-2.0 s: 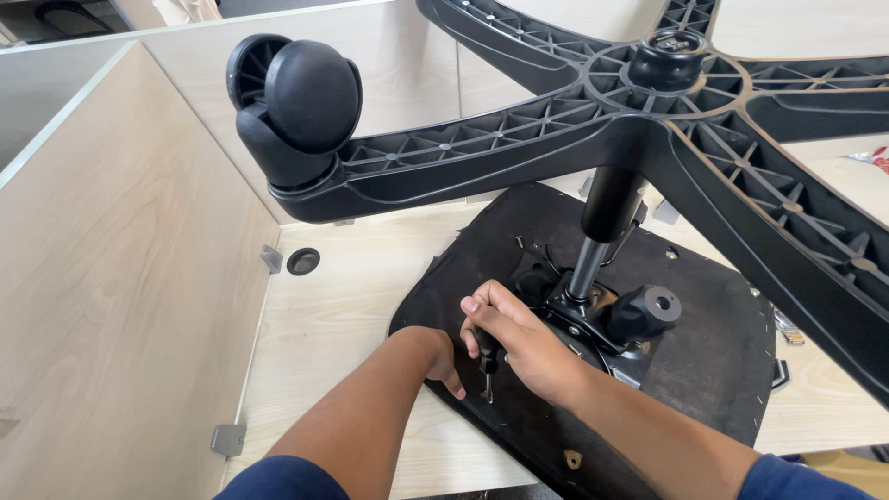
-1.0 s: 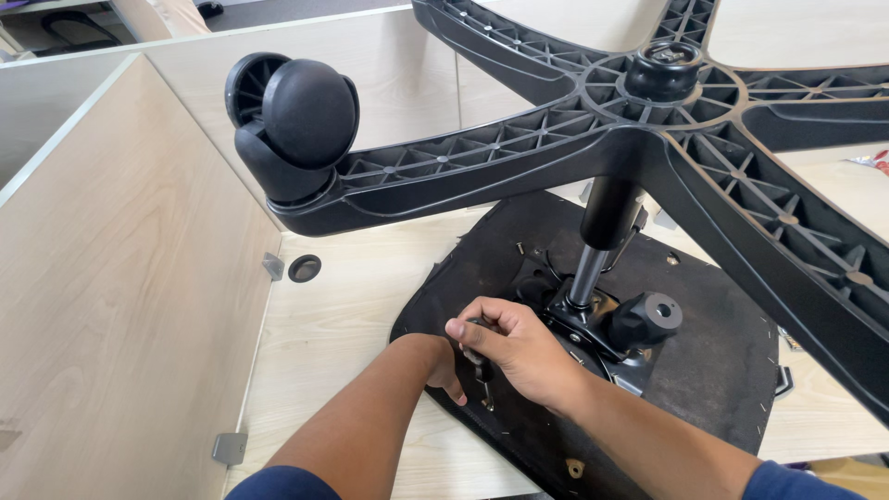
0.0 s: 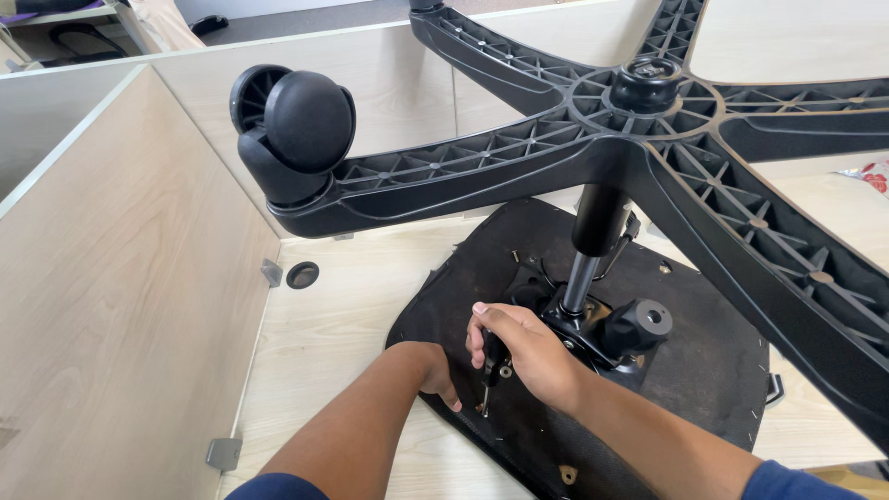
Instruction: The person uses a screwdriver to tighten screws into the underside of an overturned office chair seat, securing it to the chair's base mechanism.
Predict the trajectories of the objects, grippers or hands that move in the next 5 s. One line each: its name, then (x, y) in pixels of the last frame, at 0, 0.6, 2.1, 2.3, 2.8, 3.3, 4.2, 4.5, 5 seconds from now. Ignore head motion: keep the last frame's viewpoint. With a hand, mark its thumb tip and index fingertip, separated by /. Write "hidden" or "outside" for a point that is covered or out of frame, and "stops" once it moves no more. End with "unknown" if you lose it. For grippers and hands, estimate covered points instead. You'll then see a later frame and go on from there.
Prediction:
black-handled screwdriver: (492, 367) (480, 371) (476, 381) (473, 380) (459, 382) (464, 377) (446, 376) (465, 375) (488, 360)
left hand: (454, 415)/(432, 385) (452, 416)/(432, 385) (460, 418)/(436, 364) (459, 417)/(437, 364) (458, 414)/(437, 359) (457, 417)/(435, 366) (459, 409)/(451, 371) (451, 418)/(428, 373) (454, 418)/(431, 390)
right hand: (476, 304)/(478, 349) (465, 312)/(465, 347) (479, 317)/(472, 352) (470, 323)/(477, 347) (455, 319)/(448, 346) (460, 314)/(457, 352) (438, 329)/(431, 374) (440, 325)/(451, 340) (487, 286)/(475, 324)

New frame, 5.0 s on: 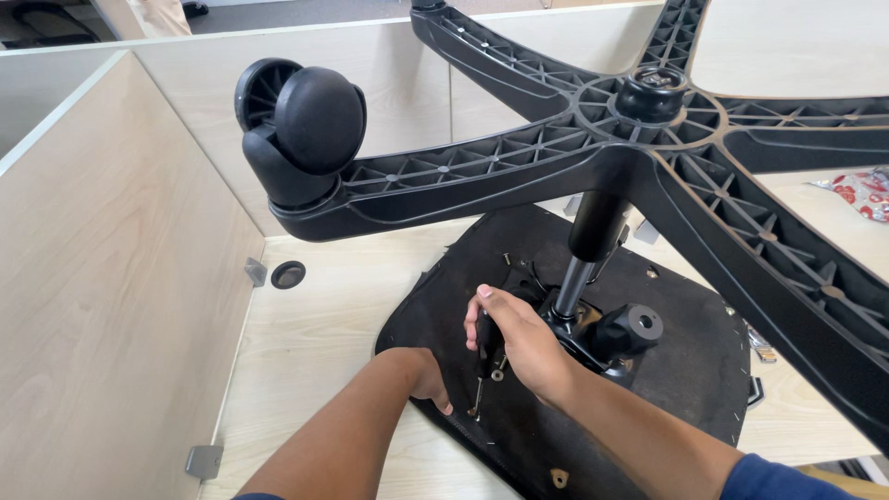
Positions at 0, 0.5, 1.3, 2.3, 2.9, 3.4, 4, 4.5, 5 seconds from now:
black-handled screwdriver: (485, 360) (482, 365) (485, 364) (493, 367) (484, 373) (465, 375) (457, 378) (459, 379) (447, 382)
right hand: (484, 286)/(472, 324) (466, 310)/(470, 332) (474, 304)/(465, 340) (497, 302)/(485, 341) (479, 318)/(483, 336) (460, 322)/(441, 348) (457, 323)/(451, 341) (448, 324)/(448, 339) (428, 324)/(433, 375)

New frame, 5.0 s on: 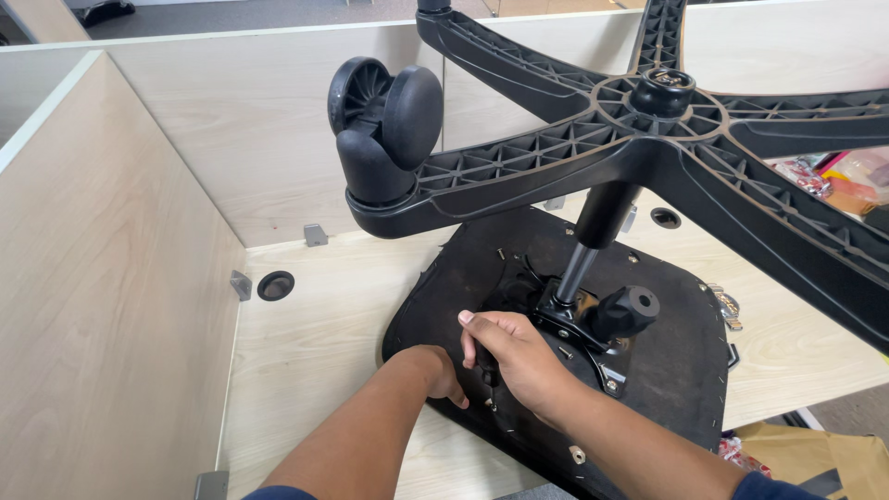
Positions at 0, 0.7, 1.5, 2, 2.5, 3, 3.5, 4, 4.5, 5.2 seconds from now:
black-handled screwdriver: (488, 368) (498, 367) (485, 370) (488, 373) (481, 382) (499, 369) (507, 368) (491, 366) (494, 369) (517, 362)
left hand: (466, 408)/(440, 387) (462, 410)/(433, 388) (459, 411)/(441, 387) (460, 409)/(429, 376) (464, 411)/(450, 384) (462, 407)/(436, 373) (462, 408)/(429, 373) (469, 408)/(463, 371) (463, 409)/(454, 387) (461, 408)/(428, 381)
right hand: (464, 314)/(472, 364) (471, 311)/(480, 362) (446, 322)/(460, 355) (453, 318)/(464, 357) (443, 342)/(463, 365) (466, 329)/(480, 342) (475, 324)/(485, 337) (452, 360)/(468, 355) (470, 328)/(462, 354) (506, 307)/(491, 345)

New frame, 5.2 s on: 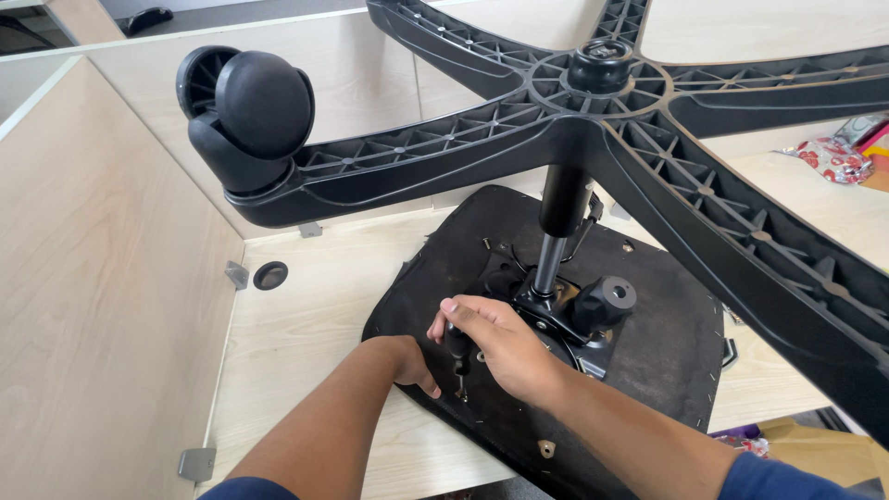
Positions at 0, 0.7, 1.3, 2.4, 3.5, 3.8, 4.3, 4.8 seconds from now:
black-handled screwdriver: (460, 356) (467, 354) (445, 355) (454, 351) (445, 354) (442, 354) (435, 362) (437, 361)
left hand: (435, 400)/(410, 372) (434, 399)/(408, 371) (431, 400)/(412, 375) (433, 399)/(406, 364) (432, 401)/(410, 375) (433, 400)/(416, 368) (435, 401)/(435, 375) (434, 400)/(421, 376)
right hand: (449, 300)/(439, 338) (452, 298)/(458, 322) (419, 305)/(428, 324) (433, 292)/(433, 329) (416, 296)/(424, 315) (410, 300)/(415, 338) (398, 309)/(407, 327) (404, 306)/(411, 347)

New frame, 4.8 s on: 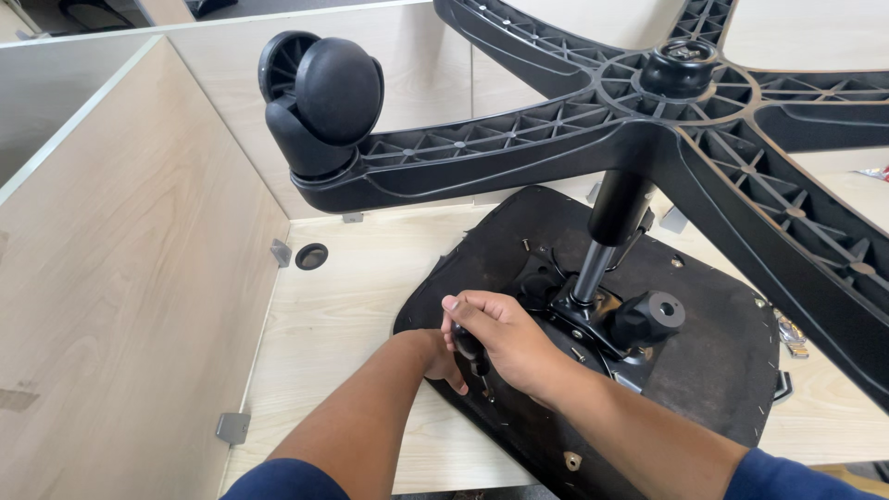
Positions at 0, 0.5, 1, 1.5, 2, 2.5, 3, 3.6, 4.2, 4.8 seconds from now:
black-handled screwdriver: (476, 358) (494, 352) (497, 353) (503, 360) (484, 355) (495, 356) (486, 362) (496, 360) (487, 358) (483, 364)
left hand: (464, 396)/(452, 369) (464, 398)/(437, 363) (464, 396)/(437, 365) (466, 396)/(442, 366) (467, 396)/(441, 351) (467, 397)/(441, 351) (467, 401)/(441, 354) (466, 398)/(440, 347) stops
right hand: (448, 299)/(451, 341) (475, 289)/(476, 329) (478, 298)/(481, 320) (485, 306)/(477, 347) (470, 293)/(469, 338) (488, 294)/(491, 319) (480, 299)/(467, 333) (493, 294)/(486, 331) (483, 295)/(479, 333) (476, 300)/(480, 326)

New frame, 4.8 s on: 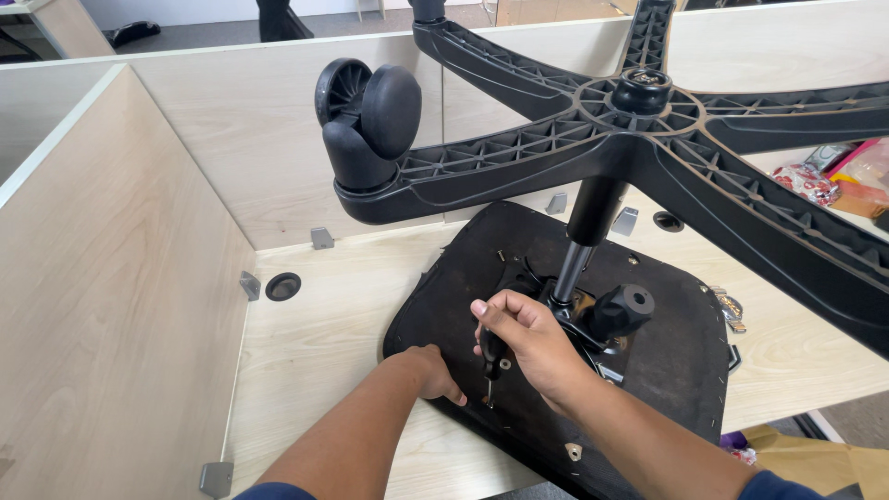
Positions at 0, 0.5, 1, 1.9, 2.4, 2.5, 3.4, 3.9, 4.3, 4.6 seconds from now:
right hand: (480, 302)/(483, 327) (498, 292)/(488, 331) (480, 298)/(479, 329) (463, 295)/(464, 331) (491, 284)/(480, 326) (503, 280)/(490, 320) (490, 305)/(494, 322) (480, 306)/(477, 336) (484, 303)/(482, 323) (510, 289)/(498, 326)

